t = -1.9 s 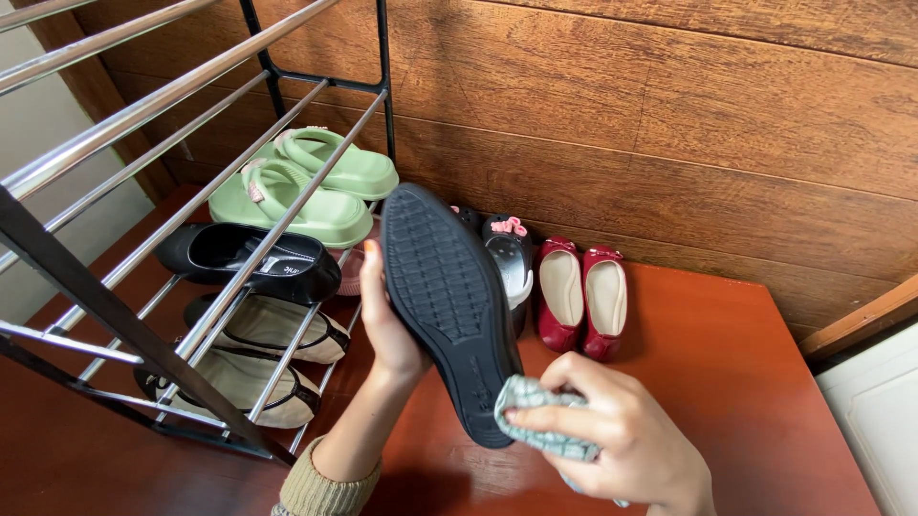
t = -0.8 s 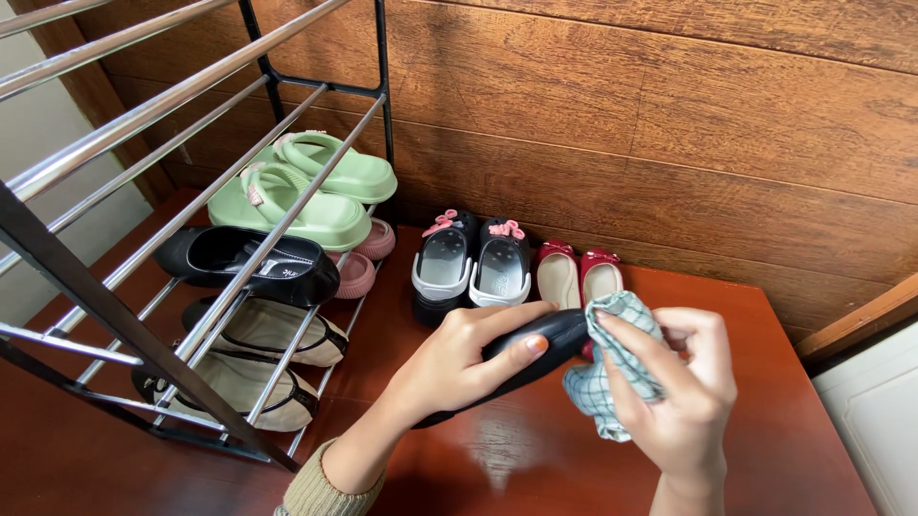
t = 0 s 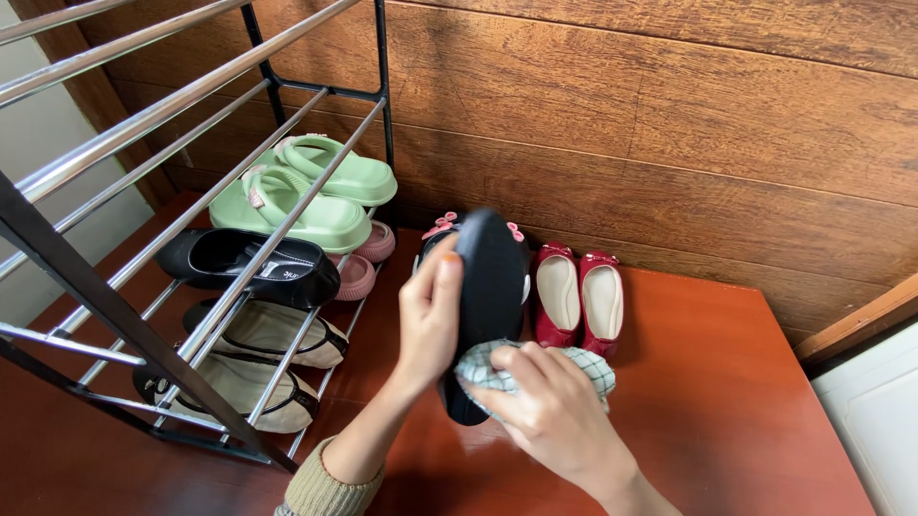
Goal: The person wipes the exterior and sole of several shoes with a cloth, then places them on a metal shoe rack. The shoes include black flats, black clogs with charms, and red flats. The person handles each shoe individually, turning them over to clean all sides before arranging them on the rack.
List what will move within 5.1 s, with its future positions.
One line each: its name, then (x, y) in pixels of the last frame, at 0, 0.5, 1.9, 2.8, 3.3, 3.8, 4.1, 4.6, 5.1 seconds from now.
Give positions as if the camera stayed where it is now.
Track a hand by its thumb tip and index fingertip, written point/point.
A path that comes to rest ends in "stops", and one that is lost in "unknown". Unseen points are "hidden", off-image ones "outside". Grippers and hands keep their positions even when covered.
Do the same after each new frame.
black flat shoe: (488, 308) (409, 280) (437, 322) (259, 324) (256, 330) (206, 329) (202, 325) (198, 324) (184, 335)
left hand: (450, 260)/(463, 235) (311, 233)/(356, 213) (417, 372)/(428, 378) (290, 392)/(292, 344) (311, 380)/(313, 339) (309, 367)/(289, 359) (277, 366)/(267, 335) (271, 343)/(254, 321) (276, 347)/(262, 324)
right hand: (486, 390)/(470, 388) (499, 425)/(490, 424) (516, 375)/(523, 326) (325, 368)/(303, 351) (338, 361)/(314, 347) (293, 354)/(261, 338) (276, 361)/(254, 330) (304, 297)/(287, 273) (304, 305)/(285, 292)

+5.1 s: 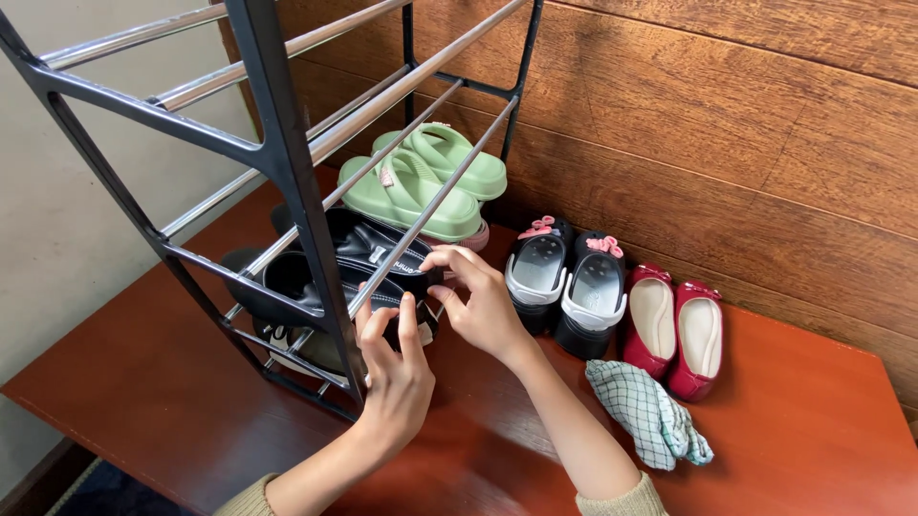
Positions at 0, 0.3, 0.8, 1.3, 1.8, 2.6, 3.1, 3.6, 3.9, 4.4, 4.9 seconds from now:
black flat shoe: (318, 291) (320, 286) (336, 297) stops
checkered cloth: (647, 413) (647, 413) (647, 413) (645, 390) (652, 406) (729, 477) (729, 480) (718, 477) (681, 473) (716, 460) (791, 465)
black clog with pink charms: (592, 292) (592, 292) (592, 292) (592, 292) (616, 291) (618, 342) (611, 454) (600, 458) (602, 458) (639, 428) (697, 415)
left hand: (408, 321)/(406, 297) (392, 338)/(408, 305) (492, 381)/(504, 356) (586, 400)/(595, 381) (606, 347)/(613, 307) (630, 405)/(615, 402) outside (558, 375)/(541, 357) (573, 385)/(567, 384) (626, 406)/(595, 316) (687, 406)/(654, 292)
right hand: (436, 287)/(425, 272) (437, 284)/(429, 264) (507, 324)/(504, 275) (613, 430)/(618, 382) (639, 430)/(635, 399) (716, 476)/(710, 423) (711, 476)/(711, 437) (698, 461)/(702, 428) (658, 438)/(644, 406) (687, 442)/(703, 396) (766, 465)/(736, 451)

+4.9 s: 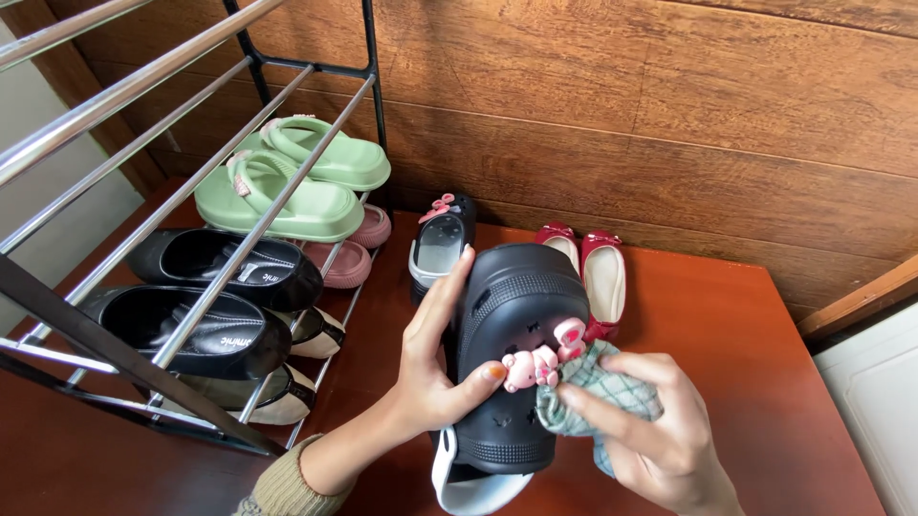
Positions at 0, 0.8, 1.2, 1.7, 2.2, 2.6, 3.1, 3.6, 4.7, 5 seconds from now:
checkered cloth: (602, 397) (601, 357) (605, 392) (614, 372) (621, 345) (639, 316) (610, 336) (617, 355) (613, 443) (581, 405)
black clog with pink charms: (509, 373) (511, 339) (509, 364) (495, 363) (500, 366) (530, 366) (519, 357) (520, 358) (497, 280) (452, 257)
left hand: (499, 366)/(466, 259) (516, 338)/(469, 243) (495, 350)/(471, 246) (453, 281)/(471, 247) (473, 281)/(491, 261) (555, 371)/(525, 266) (551, 374)/(512, 264) (513, 351)/(465, 239) (463, 328)/(420, 243) (484, 324)/(390, 158)
right hand: (601, 399)/(569, 394) (615, 360)/(564, 360) (646, 395)/(581, 408) (612, 377)/(590, 358) (605, 336)/(605, 295) (643, 323)/(610, 292) (587, 364)/(530, 362) (610, 332)/(613, 293) (600, 427)/(576, 285) (574, 332)/(565, 271)

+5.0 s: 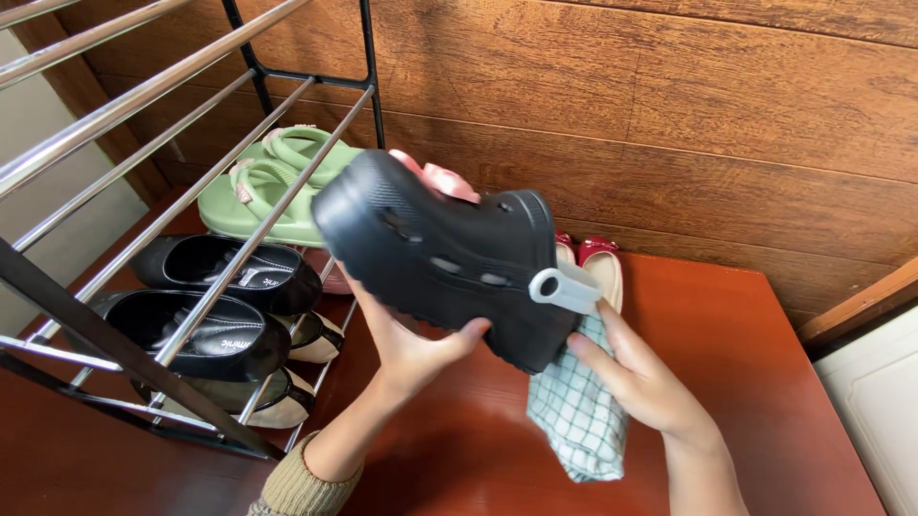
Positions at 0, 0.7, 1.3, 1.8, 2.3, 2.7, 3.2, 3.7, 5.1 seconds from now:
checkered cloth: (579, 409) (610, 397) (623, 346) (667, 332) (633, 390) (673, 450) (627, 378) (670, 340) (602, 325)
black clog with pink charms: (452, 261) (545, 308) (539, 331) (537, 369) (513, 355) (529, 363) (540, 324) (565, 335) (578, 296)
left hand: (481, 325)/(392, 164) (543, 352)/(532, 278) (537, 371)/(500, 258) (500, 361)/(543, 280) (469, 317)/(515, 324) (494, 359)/(520, 263) (550, 384)/(508, 267) (552, 385)/(552, 323) (538, 377)/(517, 301)
right hand: (573, 336)/(564, 276) (613, 362)/(635, 326) (589, 381)/(587, 380) (658, 330)/(670, 310) (614, 401)/(627, 379) (667, 481)/(667, 443) (609, 375)/(613, 346) (614, 344)/(690, 258) (572, 337)/(581, 295)

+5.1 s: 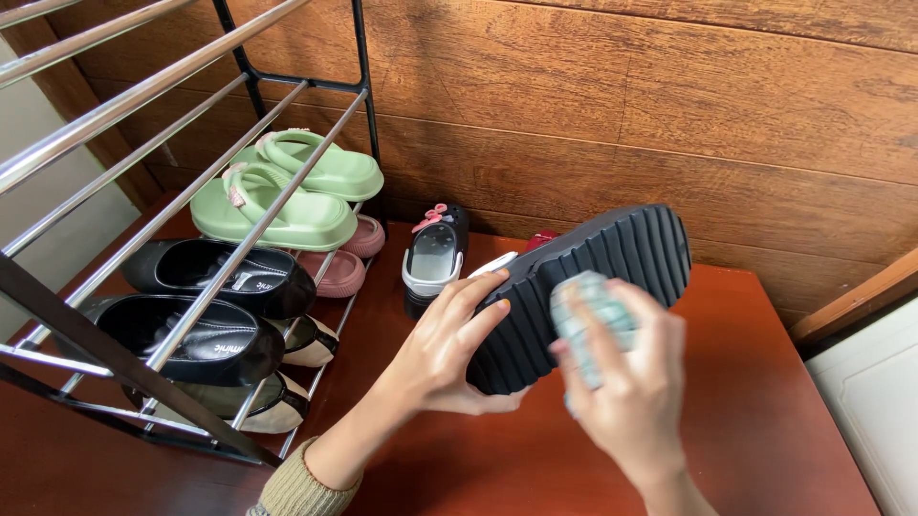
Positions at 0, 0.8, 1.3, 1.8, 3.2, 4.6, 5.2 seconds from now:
checkered cloth: (591, 327) (606, 332) (556, 379) (635, 341) (603, 407) (668, 324) (597, 377)
black clog with pink charms: (567, 298) (558, 322) (567, 309) (559, 281) (586, 316) (535, 303) (575, 248)
left hand: (529, 379)/(506, 304) (524, 394)/(509, 349) (512, 357)/(483, 358) (525, 382)/(446, 325) (524, 370)/(511, 380) (468, 319)/(426, 270) (426, 273)/(479, 261)
right hand: (561, 338)/(570, 297) (585, 316)/(605, 293) (501, 397)/(491, 381) (613, 341)/(584, 344) (591, 366)/(592, 341) (669, 304)/(669, 286) (626, 325)/(639, 292)

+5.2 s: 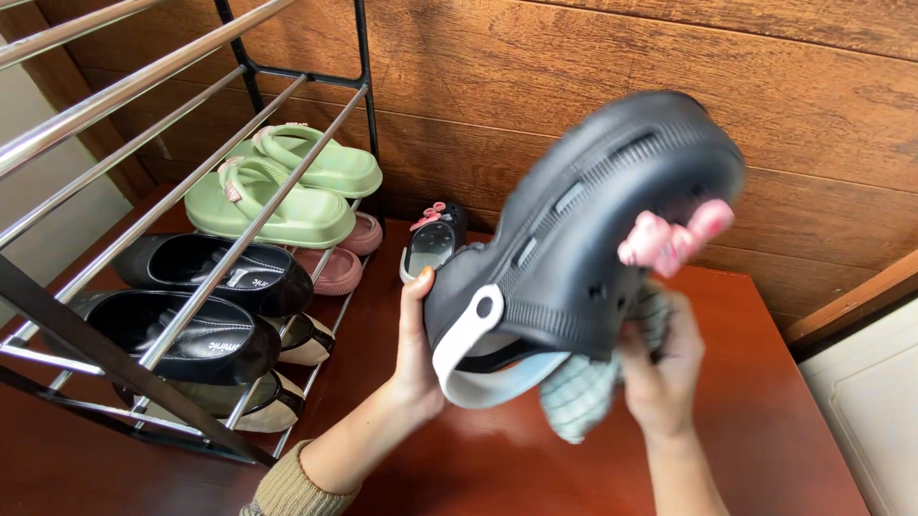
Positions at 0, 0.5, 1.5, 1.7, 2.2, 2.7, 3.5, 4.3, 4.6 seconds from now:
checkered cloth: (595, 376) (572, 382) (535, 359) (557, 351) (548, 371) (579, 434) (578, 445) (648, 502) (632, 501)
black clog with pink charms: (577, 247) (557, 225) (456, 234) (472, 247) (484, 240) (500, 241) (521, 266) (551, 410) (540, 415)
left hand: (427, 269)/(480, 258) (454, 291)/(514, 277) (493, 314)/(471, 264) (511, 325)/(487, 280) (474, 325)/(485, 274) (465, 338)/(498, 305) (472, 362)/(514, 343) (503, 483)/(531, 459) (499, 474)/(518, 469)
right hand: (625, 325)/(639, 292) (609, 325)/(620, 314) (521, 357)/(499, 355) (557, 345)/(550, 319) (516, 379)/(493, 368) (561, 408)/(590, 301) (553, 437)/(566, 333) (612, 442)/(575, 361) (602, 426)/(571, 370)

